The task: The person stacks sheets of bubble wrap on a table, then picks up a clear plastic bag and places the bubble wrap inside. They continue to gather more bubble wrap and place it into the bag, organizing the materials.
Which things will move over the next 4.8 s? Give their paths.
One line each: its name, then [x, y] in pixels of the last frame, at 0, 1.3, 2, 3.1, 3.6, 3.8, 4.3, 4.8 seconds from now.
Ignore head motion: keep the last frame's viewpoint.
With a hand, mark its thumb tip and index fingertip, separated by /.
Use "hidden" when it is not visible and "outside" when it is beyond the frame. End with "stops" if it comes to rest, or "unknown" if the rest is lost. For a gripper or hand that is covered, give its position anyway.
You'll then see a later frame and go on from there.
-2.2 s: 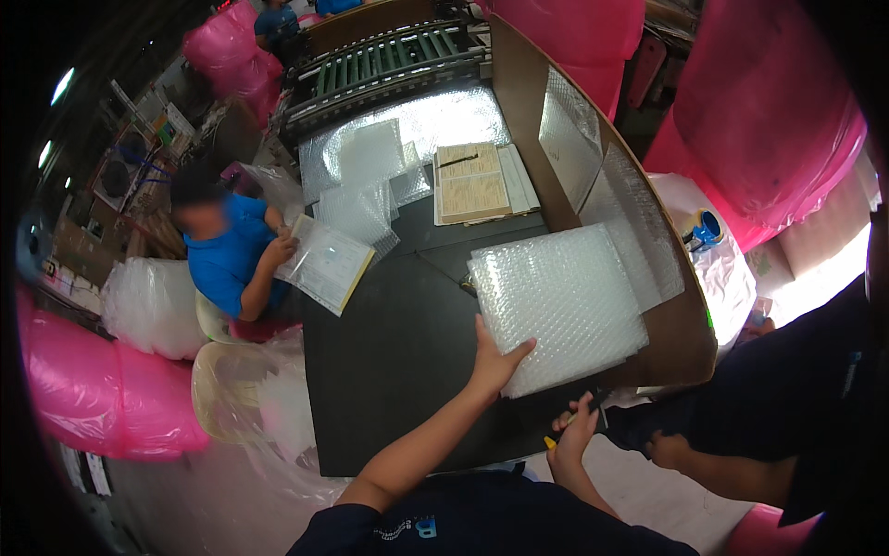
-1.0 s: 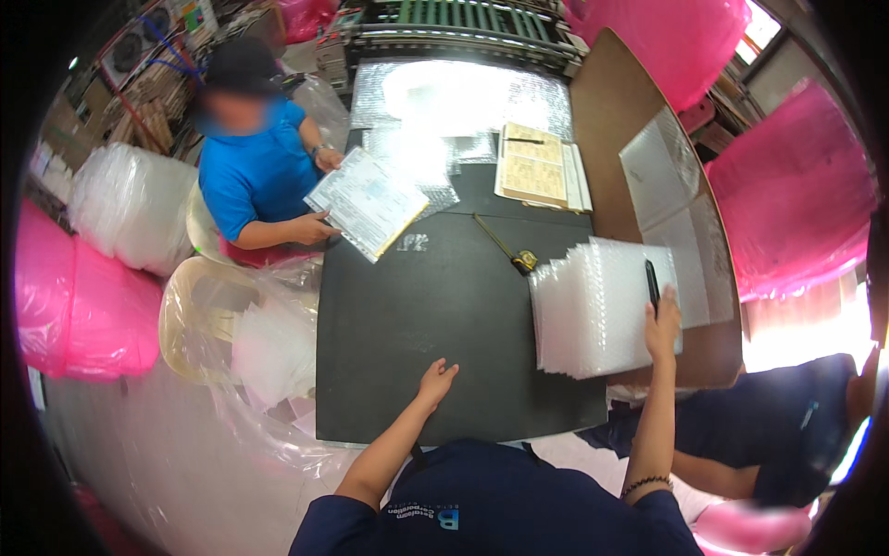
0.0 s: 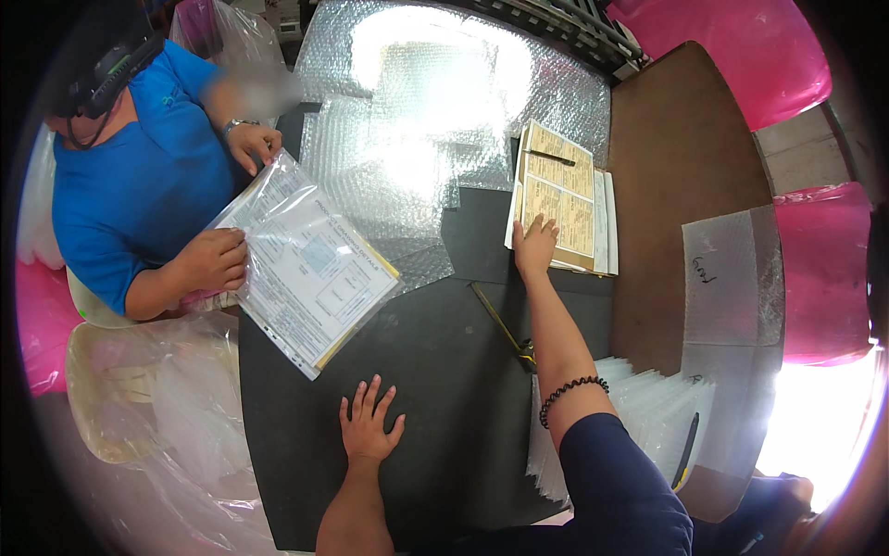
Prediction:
yellow folder of papers: [558, 195] [556, 200] [580, 189] [593, 193] [576, 202] [576, 195] [579, 199] [578, 190]
right hand: [522, 224]/[545, 217] [508, 227]/[530, 214] [616, 194]/[616, 193] [621, 206]/[626, 204] [560, 235]/[567, 226] [586, 231]/[586, 204] [566, 245]/[575, 230] [589, 221]/[595, 222]

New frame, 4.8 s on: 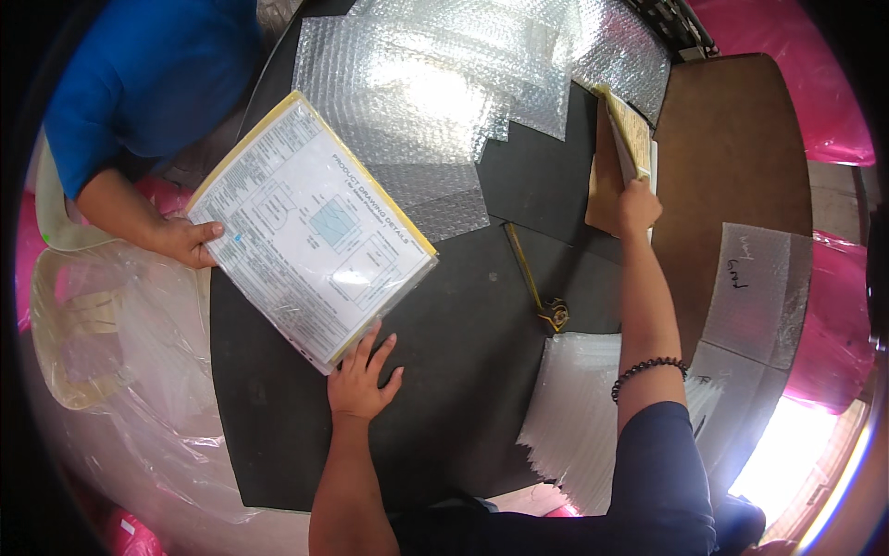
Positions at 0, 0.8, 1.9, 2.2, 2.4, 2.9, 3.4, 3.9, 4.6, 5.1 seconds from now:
yellow folder of papers: [625, 153] [628, 156] [646, 165] [642, 161] [639, 160] [620, 149] [626, 175] stops
white paper slip: hidden [635, 162] [666, 169] [654, 167] [650, 164] [597, 151] [600, 149] [584, 422] outside outside
left hand: [397, 370]/[392, 339] [394, 372]/[390, 340] [395, 370]/[390, 338] [395, 373]/[389, 341] [395, 371]/[389, 340] [394, 373]/[387, 341] [391, 371]/[384, 337] [384, 360]/[380, 331] [338, 481]/[332, 467] [380, 550]/[325, 491]
right hand: [628, 188]/[633, 190] [654, 187]/[652, 178] [694, 203]/[694, 196] [689, 201]/[692, 183] [677, 198]/[684, 178] [607, 181]/[622, 171] [616, 185]/[614, 189] [593, 469]/[615, 439] outside outside

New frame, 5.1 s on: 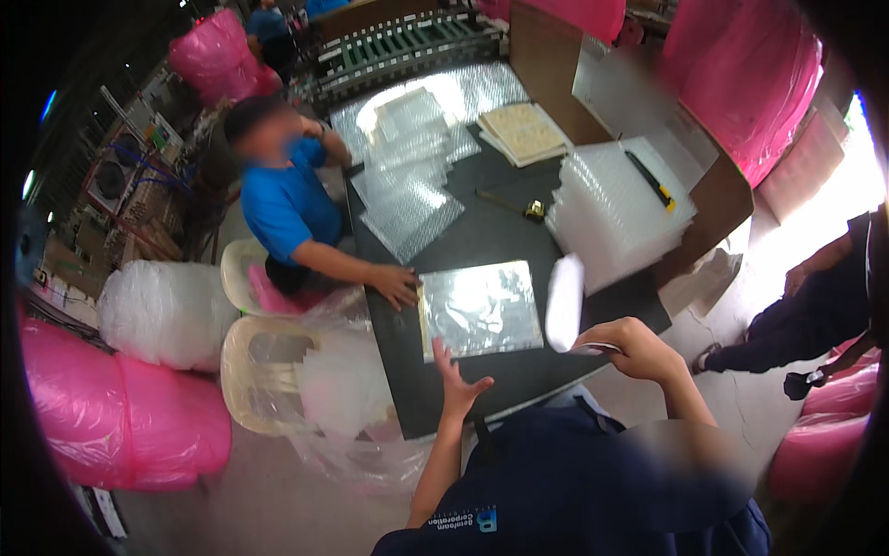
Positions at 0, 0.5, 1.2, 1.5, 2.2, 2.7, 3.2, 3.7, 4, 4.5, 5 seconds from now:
white paper slip: [567, 309] [580, 351] [582, 363] [585, 355] [562, 389] [606, 377] [539, 406] [539, 386] [507, 367] [485, 340] [439, 278]
clear plastic sleeve with documents: [479, 310] [479, 310] [487, 301] [487, 285] [494, 334] [496, 334] [488, 327] [489, 324] [491, 332] [499, 341] [470, 272]
left hand: [491, 381]/[439, 342] [539, 384]/[537, 342] [465, 337]/[428, 334] [469, 304]/[458, 299] [513, 375]/[520, 353] [539, 360]/[541, 347] [525, 351]/[526, 342] [530, 349]/[525, 348] [535, 345]/[531, 343] [493, 348]/[470, 355] [437, 320]/[441, 308]
right hand: [616, 348]/[587, 339] [622, 353]/[606, 351] [625, 375]/[599, 362] [627, 372]/[601, 357] [629, 391]/[610, 376] [616, 359]/[609, 353] [564, 382]/[566, 383] [565, 356]/[563, 359] [540, 362]/[543, 360] [556, 345]/[563, 359] [512, 252]/[505, 245]

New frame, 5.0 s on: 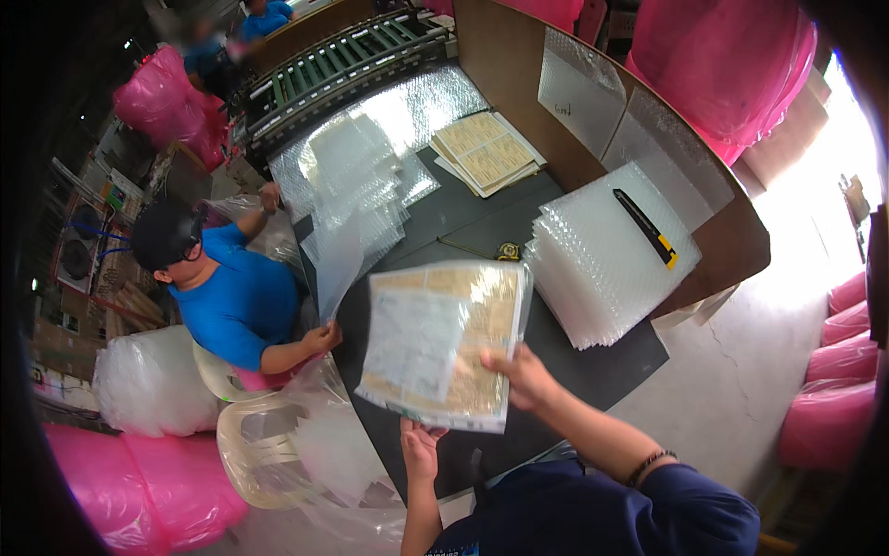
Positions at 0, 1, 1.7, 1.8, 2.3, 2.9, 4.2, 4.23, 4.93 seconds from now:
white paper slip: [414, 343] [470, 149] [470, 149] [470, 149] hidden hidden hidden hidden hidden
clear plastic sleeve with documents: [444, 343] [489, 151] [489, 151] [489, 151] hidden hidden hidden hidden hidden
large clear plastic bag: hidden [735, 210] [735, 210] [735, 210] [735, 210] [735, 210] [703, 183] [703, 183] [692, 193]
left hand: [412, 430]/[416, 403] [518, 388]/[505, 365] [737, 324]/[735, 308] [743, 299]/[741, 283] [737, 247]/[726, 223] [729, 205]/[718, 191] [726, 195]/[724, 196] [725, 195]/[723, 196] [714, 205]/[714, 208]
right hand: [483, 355]/[476, 338] [700, 392]/[727, 367] [750, 359]/[765, 335] [760, 351]/[773, 327] [763, 313]/[762, 299] [751, 200]/[746, 191] [720, 198]/[720, 201] [720, 198]/[721, 201] [699, 168]/[694, 153]

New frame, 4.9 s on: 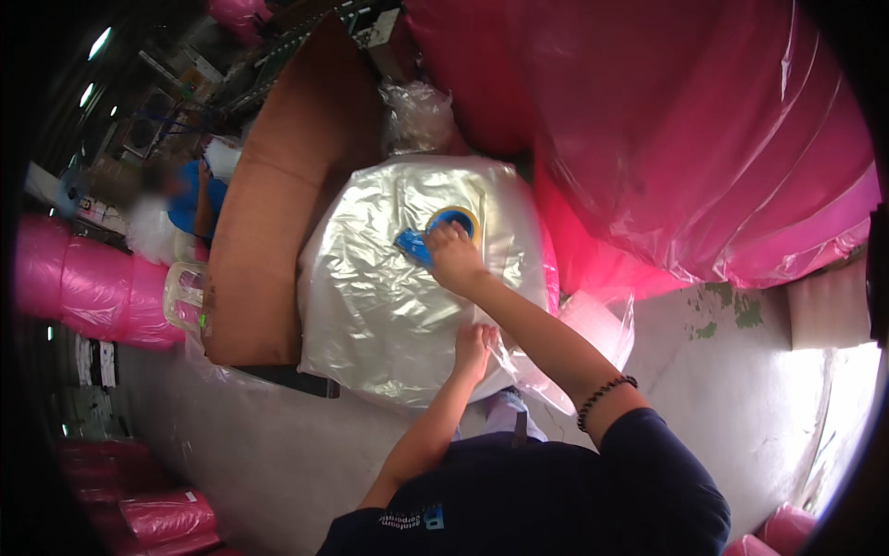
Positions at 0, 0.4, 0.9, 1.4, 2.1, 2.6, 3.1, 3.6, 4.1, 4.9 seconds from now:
large clear plastic bag: [417, 285] [405, 293] [343, 342] [316, 456] [308, 524] [317, 472] [291, 463] [292, 454] [263, 459] [213, 443]
blue tape dispenser: [439, 235] [436, 245] [452, 242] [434, 276] stops
left hand: [480, 321]/[480, 324] [451, 318]/[455, 320] [230, 433]/[232, 413] [302, 529]/[306, 517] [306, 536]/[304, 533] [345, 512]/[354, 513] [321, 482]/[320, 486] [304, 478]/[304, 479] [264, 471]/[270, 473] [197, 462]/[190, 460]
right hand: [433, 260]/[429, 238] [433, 272]/[431, 234] [447, 264]/[457, 235] [284, 403]/[288, 401] [265, 486]/[267, 488] [326, 426]/[327, 414] [270, 421]/[267, 413] [285, 414]/[288, 412] [268, 446]/[252, 419] [210, 408]/[208, 402]

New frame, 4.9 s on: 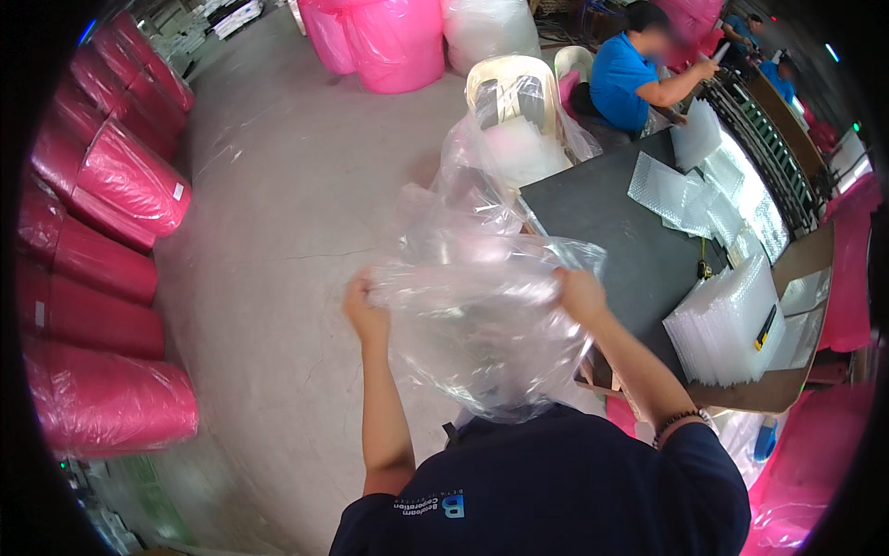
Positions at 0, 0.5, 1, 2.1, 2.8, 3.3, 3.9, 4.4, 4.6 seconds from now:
stack of bubble wrap sheets: [728, 325] [728, 325] [728, 325] [728, 325] [728, 325] [730, 315] [732, 301] [687, 239] [689, 233]
black and yellow utility knife: [765, 327] [765, 327] [765, 327] [765, 327] [765, 327] [767, 327] [764, 383] [638, 436] [549, 454]
large clear plastic bag: [483, 320] [460, 318] [623, 273] [585, 289] [623, 295] [671, 304] stops
left hand: [383, 289]/[365, 267] [345, 261]/[352, 256] [583, 236]/[595, 198] [550, 235]/[547, 234] [618, 333]/[623, 333] [749, 290]/[737, 295] [733, 256]/[728, 268] [662, 199]/[673, 218] [665, 189]/[679, 211]
right hand: [560, 297]/[556, 281] [557, 344]/[542, 321] [627, 282]/[634, 276] [628, 359]/[634, 373] [617, 328]/[614, 328] [758, 328]/[764, 339] [749, 372]/[755, 377] [536, 414]/[531, 412] [541, 415]/[545, 419]

